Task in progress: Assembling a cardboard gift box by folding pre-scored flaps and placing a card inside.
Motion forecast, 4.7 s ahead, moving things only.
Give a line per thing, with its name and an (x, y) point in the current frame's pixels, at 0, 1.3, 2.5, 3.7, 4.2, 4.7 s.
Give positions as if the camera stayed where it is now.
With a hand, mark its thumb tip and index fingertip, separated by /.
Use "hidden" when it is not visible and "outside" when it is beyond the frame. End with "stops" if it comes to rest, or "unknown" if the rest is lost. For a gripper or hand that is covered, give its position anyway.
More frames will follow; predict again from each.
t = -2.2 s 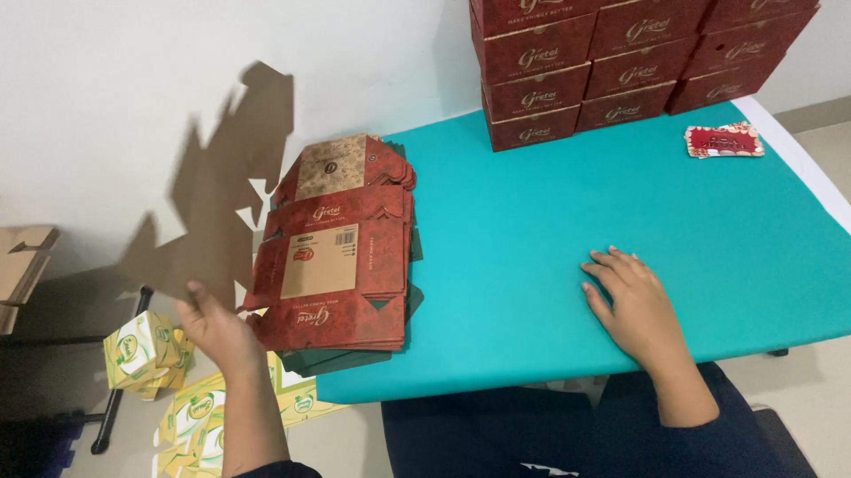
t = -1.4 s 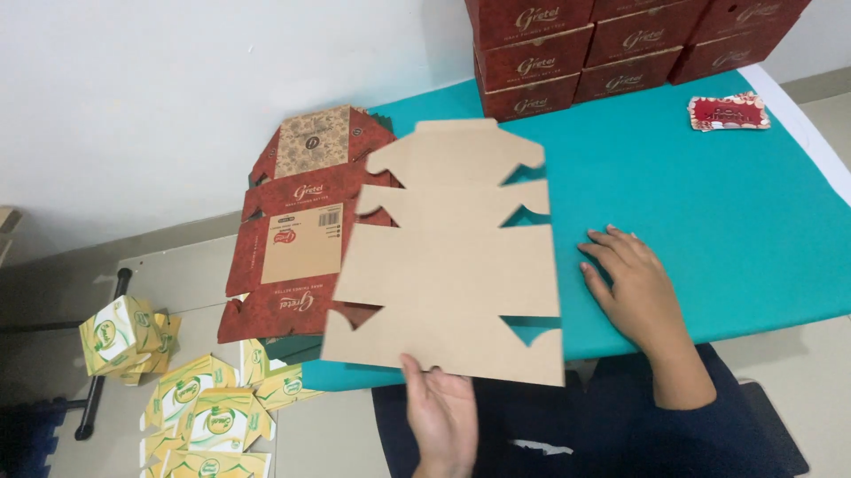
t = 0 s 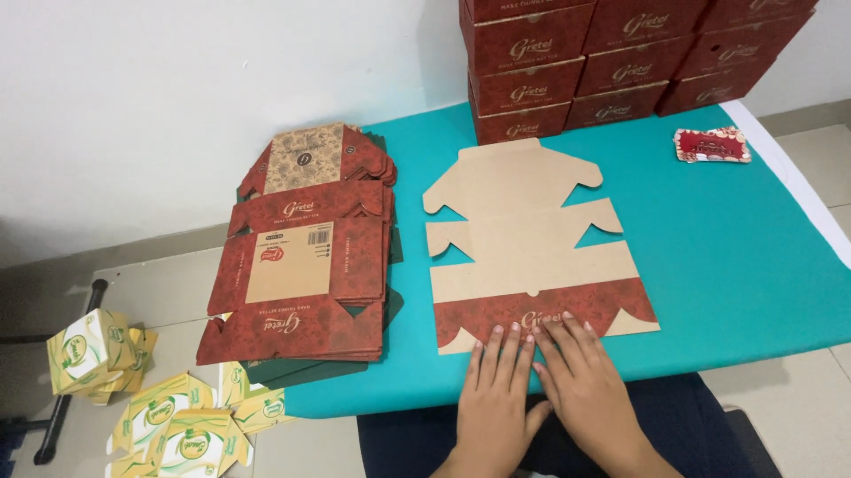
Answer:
red and brown cardboard box blank: (529, 246) (529, 252) (540, 273) (531, 262) stops
left hand: (555, 404)/(532, 338) (519, 402)/(490, 341) (525, 378)/(528, 349) (553, 402)/(524, 315) (547, 375)/(520, 310) (559, 378)/(516, 321)
right hand: (535, 366)/(534, 327) (580, 334)/(586, 334) (566, 265)/(548, 250) (566, 335)/(560, 314) (550, 347)/(549, 315) (596, 326)/(593, 322)

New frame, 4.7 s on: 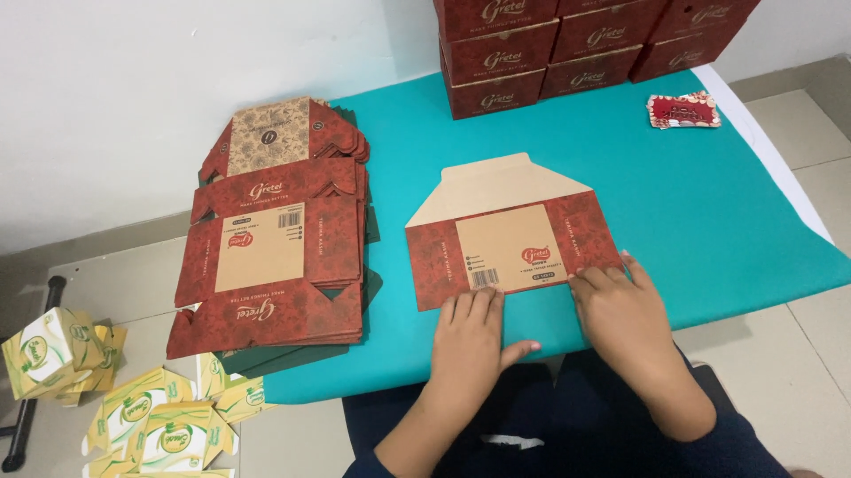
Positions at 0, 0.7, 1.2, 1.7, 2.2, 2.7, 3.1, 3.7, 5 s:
red and brown cardboard box blank: (509, 236) (508, 248) (507, 255) (529, 254) (525, 261) (516, 242) (515, 241) (512, 241) (512, 233)
left hand: (542, 347)/(497, 293) (449, 289)/(389, 244) (432, 294)/(386, 255) (474, 317)/(449, 277) (447, 297)/(442, 291) (534, 368)/(503, 309) (542, 392)/(498, 306) stops
right hand: (576, 294)/(573, 290) (532, 243)/(524, 220) (509, 252)/(524, 224) (528, 224)/(559, 198) (504, 318)/(504, 298) (514, 306)/(500, 281) (508, 320)/(506, 306) (575, 301)/(577, 294) (603, 212)/(613, 194)

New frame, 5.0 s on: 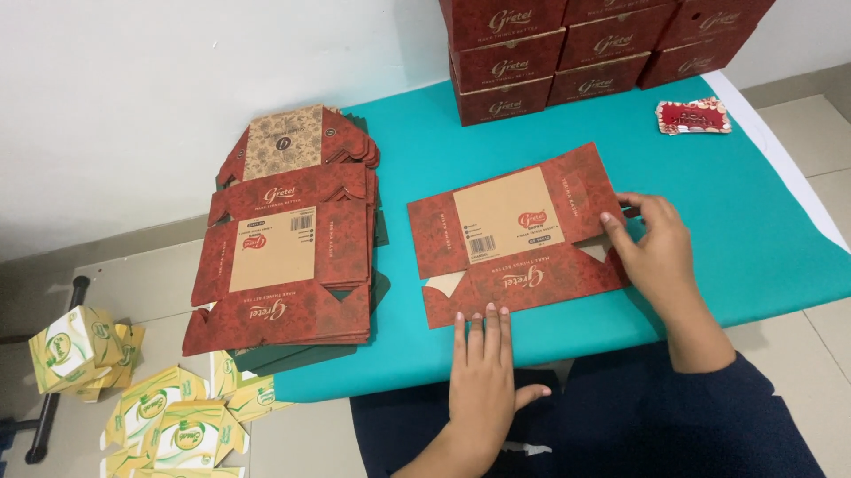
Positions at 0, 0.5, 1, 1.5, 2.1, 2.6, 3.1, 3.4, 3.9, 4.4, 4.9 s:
red and brown cardboard box blank: (516, 236) (616, 148) (558, 245) (546, 242) (550, 238) (550, 239) (549, 241) (550, 238) (563, 229) stops
left hand: (550, 396)/(503, 307) (492, 359)/(473, 308) (423, 324)/(433, 290) (433, 311)/(430, 290) (466, 350)/(448, 311) (469, 355)/(451, 308) (510, 363)/(462, 305) (512, 373)/(463, 305) (511, 358)/(466, 293) (513, 359)/(476, 291) (517, 355)/(474, 292)
right hand: (606, 216)/(617, 198) (716, 182)/(722, 160) (555, 320)/(523, 303) (511, 344)/(493, 323) (469, 343)/(449, 313) (463, 341)/(451, 321) (530, 363)/(517, 312) (529, 352)/(516, 305) (513, 263)/(521, 250) (495, 309)/(492, 293) (557, 298)/(552, 288)

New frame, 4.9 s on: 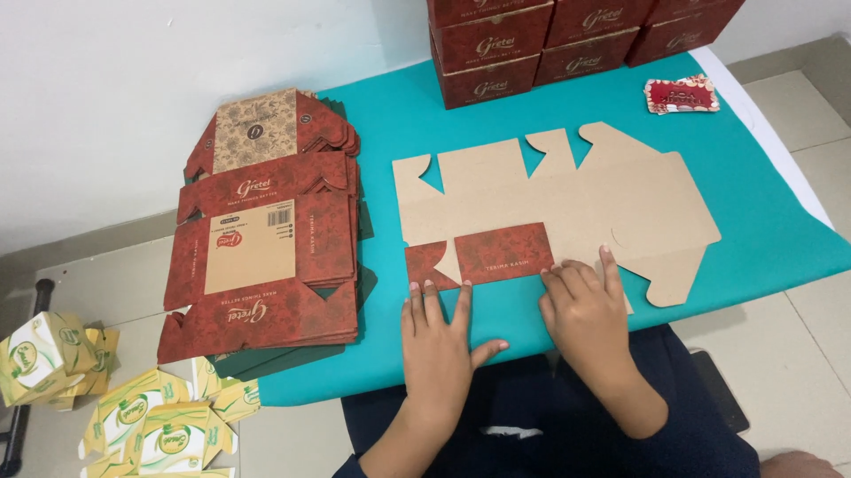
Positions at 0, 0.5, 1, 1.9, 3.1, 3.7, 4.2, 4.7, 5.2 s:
left hand: (509, 345)/(463, 283) (509, 350)/(463, 284) (502, 359)/(452, 293) (597, 345)/(558, 264) (597, 332)/(574, 267) (620, 316)/(579, 257) (620, 320)/(585, 252) (638, 328)/(608, 248) (636, 323)/(609, 247)
right hand: (549, 287)/(543, 277) (531, 330)/(525, 282) (611, 287)/(603, 259) (582, 263)/(579, 257) (583, 286)/(585, 262) (665, 294)/(676, 244) (633, 240)/(668, 205) (627, 259)/(620, 249) (633, 262)/(630, 246)

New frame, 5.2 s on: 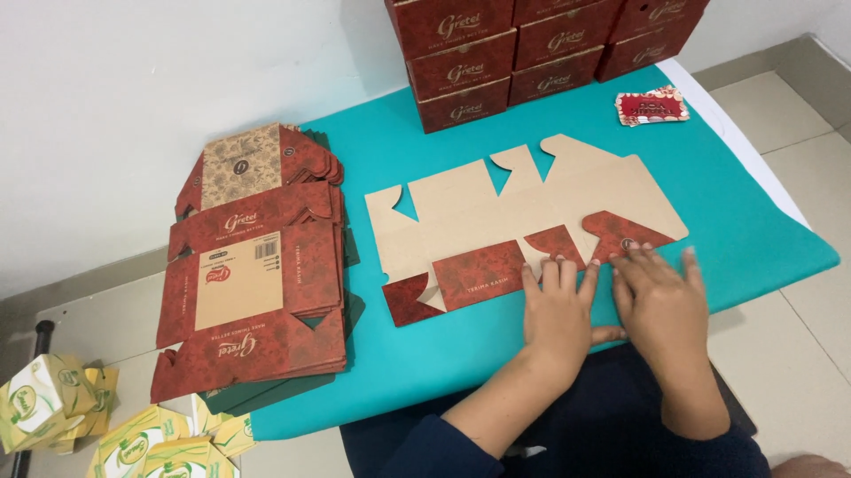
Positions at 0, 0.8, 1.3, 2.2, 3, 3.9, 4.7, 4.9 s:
red and brown cardboard box blank: (525, 223) (524, 223) (548, 249) (523, 244) (521, 237) (523, 240) (524, 248) (531, 256)
left hand: (626, 334)/(595, 260) (625, 333)/(591, 263) (572, 369)/(564, 325) (509, 426)/(487, 395) (509, 380)/(504, 375) (511, 379)/(503, 382) (509, 387)/(502, 388) (484, 391)/(477, 392)
right hand: (618, 273)/(614, 257) (657, 209)/(657, 189) (715, 311)/(675, 294) (525, 382)/(535, 373) (526, 384)/(517, 370) (533, 381)/(526, 368) (588, 361)/(583, 341) (611, 351)/(598, 337)

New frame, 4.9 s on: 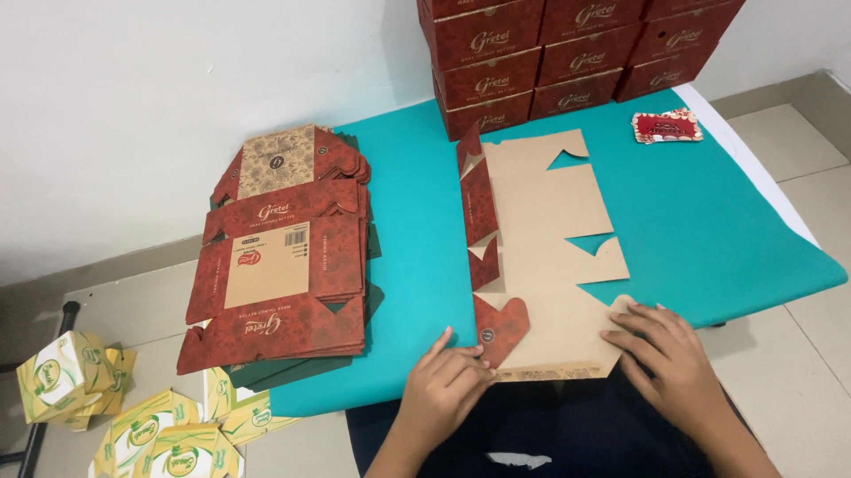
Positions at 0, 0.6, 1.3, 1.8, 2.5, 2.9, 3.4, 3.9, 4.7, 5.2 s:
red and brown cardboard box blank: (545, 255) (545, 245) (560, 246) (565, 247) (567, 246) (566, 246) (566, 244) (563, 247) (558, 250) (557, 252)
left hand: (495, 377)/(488, 378) (430, 308)/(417, 274) (429, 310)/(430, 287) (439, 314)/(443, 302) (437, 318)/(431, 288) (436, 319)/(430, 284) (473, 325)/(473, 303) (522, 331)/(510, 295) stops
right hand: (619, 351)/(606, 336) (510, 345)/(508, 334) (484, 308)/(475, 293) (473, 288)/(472, 271) (464, 323)/(457, 308) (501, 306)/(497, 299) (517, 317)/(504, 291) (551, 343)/(536, 299) (510, 285)/(526, 235) (521, 312)/(513, 293)

